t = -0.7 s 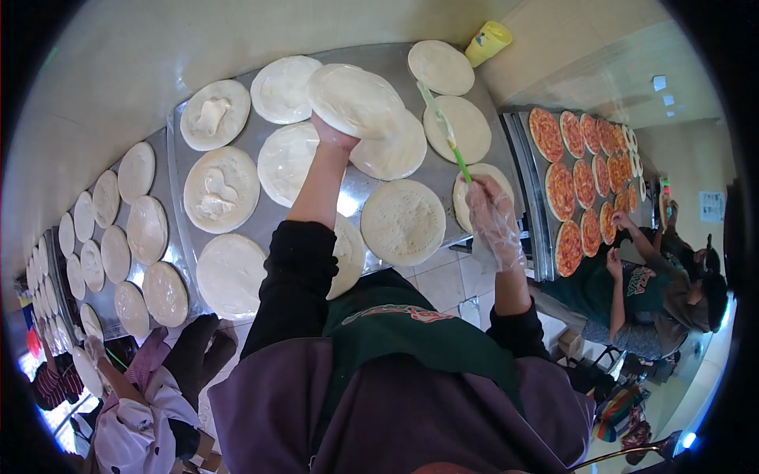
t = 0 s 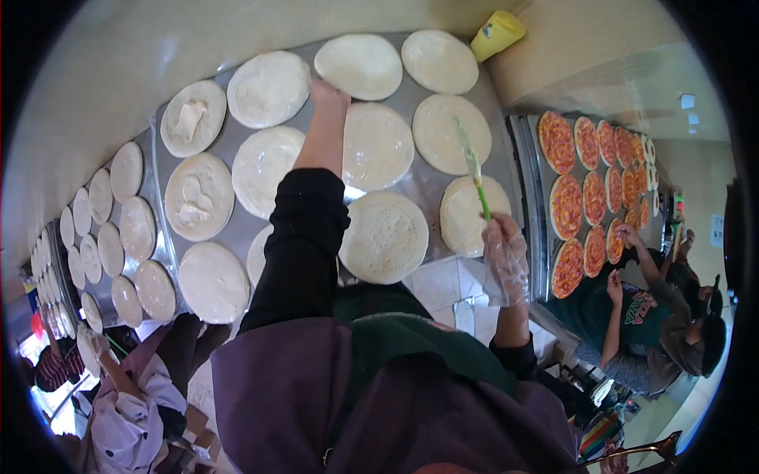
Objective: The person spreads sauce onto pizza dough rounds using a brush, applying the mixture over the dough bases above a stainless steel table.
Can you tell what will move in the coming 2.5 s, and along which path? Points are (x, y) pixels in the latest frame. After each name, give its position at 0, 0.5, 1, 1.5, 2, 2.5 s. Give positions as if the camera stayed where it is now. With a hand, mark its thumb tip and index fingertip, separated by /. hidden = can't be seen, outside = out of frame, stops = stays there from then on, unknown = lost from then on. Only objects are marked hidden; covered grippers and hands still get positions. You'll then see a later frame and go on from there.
green-handled spatula: (473, 168) (440, 157) (393, 171) (380, 206) (295, 270) (260, 320)
pizza dough round with sauce dollop: (193, 117) (193, 117) (199, 116) (192, 112) (203, 232) (236, 278)
left hand: (308, 73)/(328, 63) (254, 89)/(261, 84) (161, 130)/(167, 133) (164, 114)/(170, 108) (155, 290)/(156, 254) (180, 326)/(191, 306)
right hand: (490, 224)/(481, 219) (454, 210)/(444, 205) (404, 223)/(394, 218) (388, 259)/(379, 250) (346, 331)/(344, 315) (315, 347)/(310, 342)

